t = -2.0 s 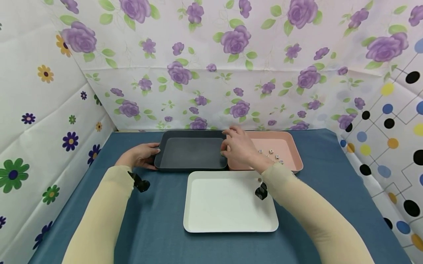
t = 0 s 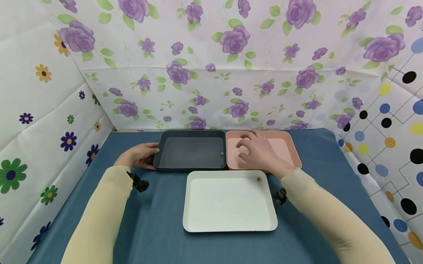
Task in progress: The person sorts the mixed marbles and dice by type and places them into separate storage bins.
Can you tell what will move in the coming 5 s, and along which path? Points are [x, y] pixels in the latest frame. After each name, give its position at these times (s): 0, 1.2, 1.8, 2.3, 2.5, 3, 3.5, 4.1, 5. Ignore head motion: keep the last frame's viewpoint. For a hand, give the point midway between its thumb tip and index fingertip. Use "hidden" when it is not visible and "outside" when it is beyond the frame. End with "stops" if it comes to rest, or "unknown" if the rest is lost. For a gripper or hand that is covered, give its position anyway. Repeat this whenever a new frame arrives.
small brownish glass marble: [258, 179] [258, 179] [258, 179] [258, 179] [258, 179] hidden hidden hidden [260, 164]
right hand: [235, 151] [246, 153] [250, 158] [254, 164] [255, 171] [257, 176] [257, 176] [256, 175] [258, 162]

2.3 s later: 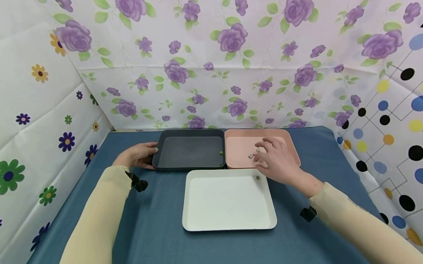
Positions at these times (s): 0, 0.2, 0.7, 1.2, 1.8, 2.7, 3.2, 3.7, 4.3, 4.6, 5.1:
small brownish glass marble: [258, 177] [258, 177] hidden hidden hidden [259, 163] [252, 146] [240, 140] [230, 139] [224, 141] hidden
right hand: [253, 163] [254, 170] [256, 175] [256, 175] [255, 173] [257, 161] [250, 144] [238, 140] [228, 139] [222, 142] [215, 146]

